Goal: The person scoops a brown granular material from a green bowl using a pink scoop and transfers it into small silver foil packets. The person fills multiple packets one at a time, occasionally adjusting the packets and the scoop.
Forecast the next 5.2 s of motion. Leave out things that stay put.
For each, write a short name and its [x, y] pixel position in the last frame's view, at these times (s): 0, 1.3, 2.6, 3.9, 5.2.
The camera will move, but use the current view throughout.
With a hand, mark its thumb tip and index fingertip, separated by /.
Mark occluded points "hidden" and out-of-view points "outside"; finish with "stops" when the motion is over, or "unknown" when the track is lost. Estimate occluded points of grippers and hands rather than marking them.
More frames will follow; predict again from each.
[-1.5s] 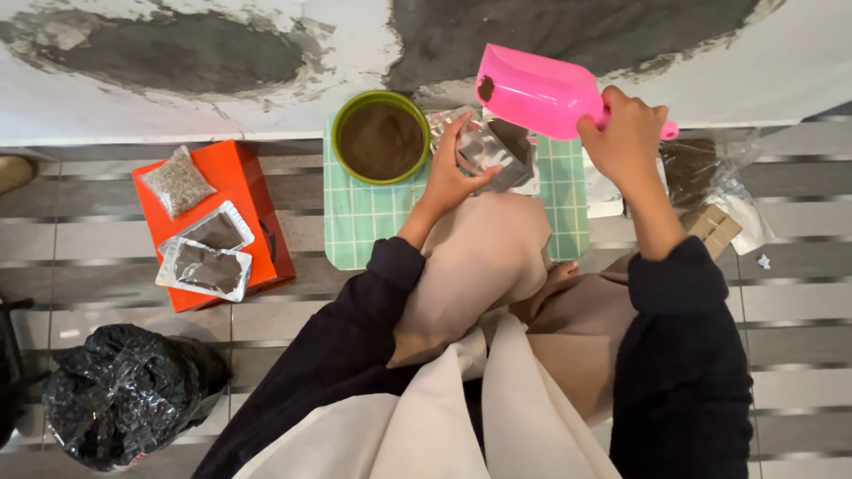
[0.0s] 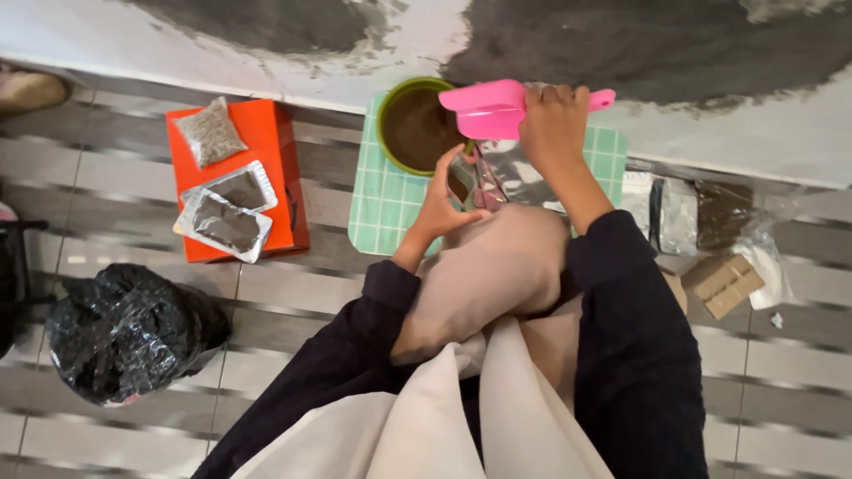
pink plastic scoop: [495, 109] [489, 113] [617, 132] [608, 118] [475, 107]
silver foil packet with brown powder: [469, 184] [463, 192] [542, 165] [537, 163] [466, 186]
left hand: [491, 213]/[461, 146] [484, 224]/[459, 155] [555, 180]/[529, 113] [552, 191]/[524, 121] [487, 215]/[461, 154]
right hand: [538, 117]/[533, 101] [522, 129]/[530, 122] [653, 173]/[667, 170] [646, 149]/[664, 145] [511, 109]/[509, 91]

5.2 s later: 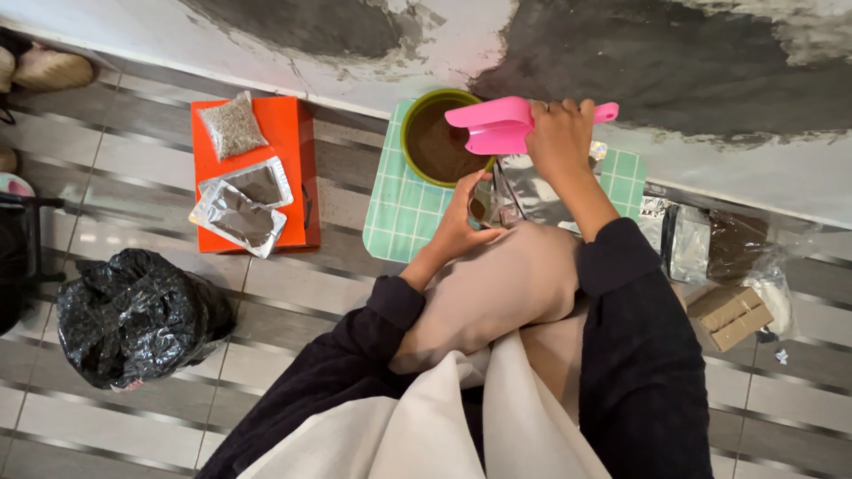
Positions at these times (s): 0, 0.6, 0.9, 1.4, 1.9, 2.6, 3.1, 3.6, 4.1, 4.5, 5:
pink plastic scoop: [501, 125] [508, 126] [516, 121] [551, 116] [624, 135] [668, 184] [625, 135] [513, 123] [496, 126] [494, 131] [515, 125]
silver foil packet with brown powder: [486, 204] [486, 205] [483, 197] [521, 187] [551, 182] [594, 188] [537, 192] [482, 203] [478, 207] [477, 208] [486, 199]
left hand: [505, 234]/[484, 171] [506, 236]/[484, 172] [505, 228]/[479, 161] [537, 226]/[529, 151] [557, 203]/[545, 140] [622, 208]/[607, 138] [545, 220]/[532, 161] [500, 227]/[480, 171] [499, 231]/[481, 175] [501, 239]/[479, 175] [507, 230]/[488, 166]
right hand: [536, 130]/[536, 113] [539, 139]/[549, 133] [546, 138]/[559, 132] [581, 142]/[597, 135] [664, 166]/[677, 180] [724, 216]/[730, 228] [659, 160]/[676, 186] [560, 128]/[553, 123] [536, 126]/[530, 120] [527, 135]/[531, 124] [551, 141]/[562, 133]

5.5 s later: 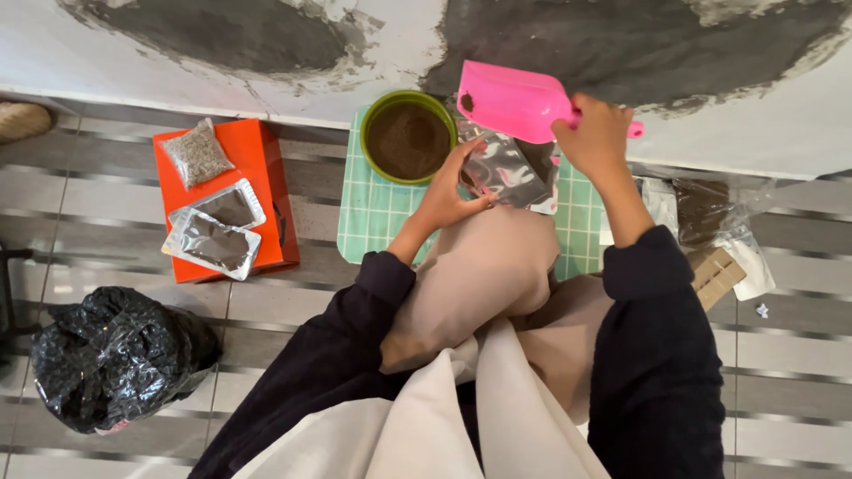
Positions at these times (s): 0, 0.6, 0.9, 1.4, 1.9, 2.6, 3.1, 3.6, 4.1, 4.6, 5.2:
pink plastic scoop: [520, 104] [628, 142] [652, 151] [622, 126] [485, 121] [453, 120] [463, 124] [483, 109] [533, 107] [609, 126] [545, 91]
silver foil packet with brown powder: [485, 170] [538, 160] [549, 158] [538, 155] [470, 186] [463, 190] [463, 191] [464, 175] [490, 161] [520, 146] [481, 163]
left hand: [499, 202]/[484, 137] [555, 185]/[539, 123] [569, 185]/[553, 123] [558, 177]/[536, 113] [489, 211]/[470, 156] [487, 214]/[464, 157] [486, 213]/[461, 155] [490, 201]/[462, 142] [508, 188]/[480, 125] [534, 163]/[504, 107] [498, 196]/[468, 132]
right hand: [558, 127]/[570, 119] [673, 178]/[684, 185] [699, 180]/[708, 189] [673, 158]/[680, 171] [523, 128]/[526, 115] [485, 112]/[486, 113] [496, 129]/[502, 122] [521, 126]/[532, 120] [572, 129]/[584, 126] [653, 156]/[663, 158] [577, 129]/[594, 116]

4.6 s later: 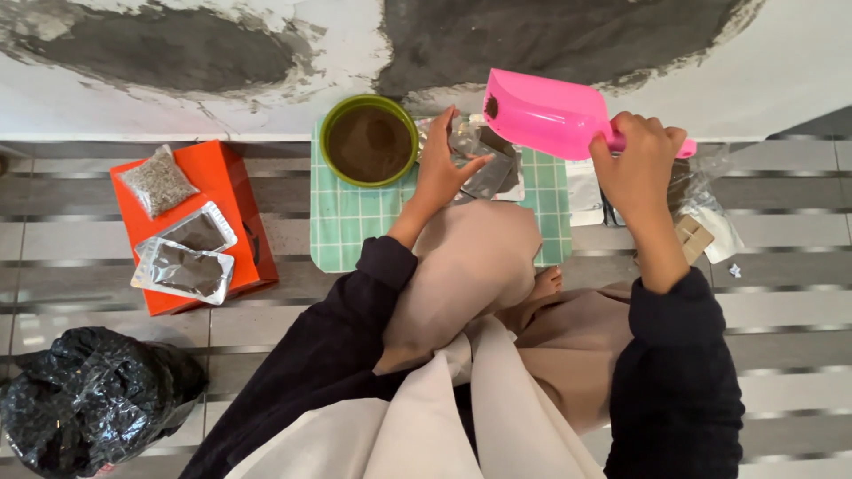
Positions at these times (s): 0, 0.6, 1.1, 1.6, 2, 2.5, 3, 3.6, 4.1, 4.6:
pink plastic scoop: [555, 116] [489, 89] [391, 142] [384, 132] stops
silver foil packet with brown powder: [474, 144] [435, 165] [337, 212] [533, 56] [566, 47] outside [640, 18] [636, 28] [621, 50] [619, 51]
left hand: [489, 159]/[453, 108] [456, 195]/[419, 136] [327, 230]/[307, 167] [468, 5]/outside [576, 59]/[552, 19] outside [634, 12]/outside [629, 9]/outside [634, 8]/[641, 0] outside/[569, 31]
right hand: [599, 139]/[609, 141] [525, 121]/[539, 108] [395, 147]/[386, 121] [517, 119]/[531, 96] [558, 98]/[565, 82] outside [643, 10]/[646, 23] outside/[674, 16] [649, 3]/[645, 18] [709, 1]/[689, 55]

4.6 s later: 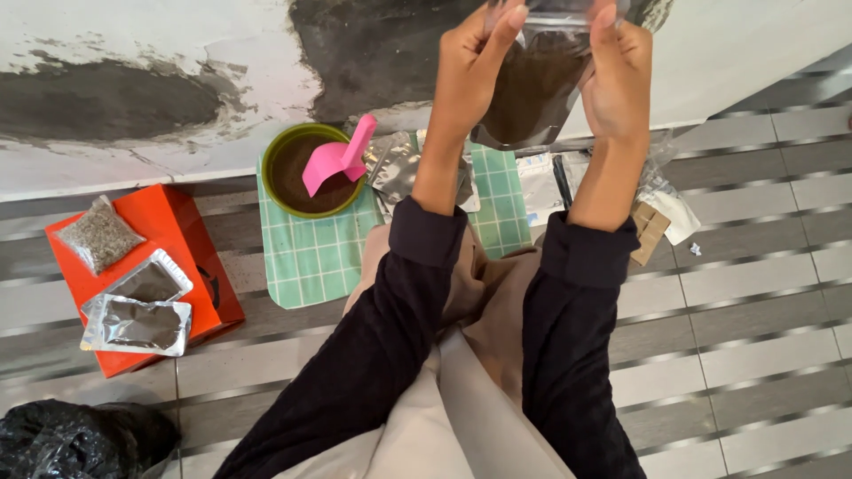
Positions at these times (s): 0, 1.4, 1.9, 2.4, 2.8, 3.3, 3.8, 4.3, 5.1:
silver foil packet with brown powder: [537, 69] [591, 76] [624, 43] [570, 109] [500, 157] [491, 152] [471, 144] [482, 177] [482, 177]
empty silver foil packet: [402, 173] [402, 173] [402, 173] [402, 173] [402, 173] [402, 173] [402, 173] [402, 170] [572, 126]
left hand: [516, 18]/[485, 54] [566, 42]/[517, 83] [584, 62]/[558, 98] [574, 101]/[537, 129] [495, 164]/[477, 161] [484, 186]/[466, 168] [492, 169]/[472, 154] [390, 209]/[392, 189] [519, 96]/[535, 83]
right hand: [611, 16]/[606, 65] [585, 30]/[594, 45] [602, 50]/[587, 92] [583, 107]/[619, 104] [503, 164]/[524, 158] [490, 168]/[510, 156] [478, 171]/[504, 156] [446, 180]/[448, 172] [612, 107]/[615, 93]

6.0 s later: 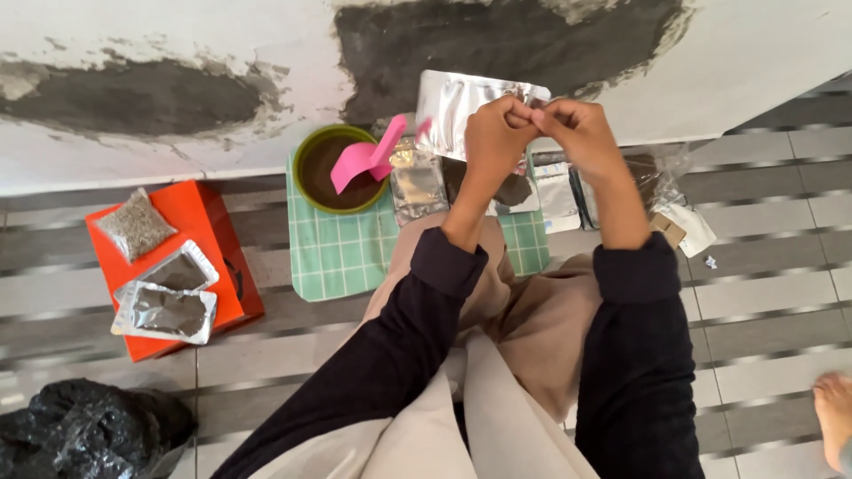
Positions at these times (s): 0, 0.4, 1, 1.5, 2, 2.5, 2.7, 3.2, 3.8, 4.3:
empty silver foil packet: [473, 114] [493, 124] [503, 119] [510, 96] [513, 122] [558, 141] [557, 161] [526, 100] [529, 106] [544, 134]
left hand: [545, 123]/[535, 122] [554, 137]/[549, 122] [552, 139]/[547, 148] [562, 110]/[555, 121] [586, 176]/[589, 82] [586, 190]/[590, 102] [579, 218]/[605, 139] [531, 128]/[567, 64] [568, 150]/[554, 68] [590, 206]/[603, 102]
right hand: [532, 113]/[531, 120] [543, 128]/[540, 131] [571, 134]/[569, 146] [589, 120]/[566, 111] [593, 148]/[580, 142] [571, 140]/[570, 145] [567, 177]/[567, 185] [589, 129]/[611, 78] [646, 93]/[619, 97] [589, 175]/[588, 184]

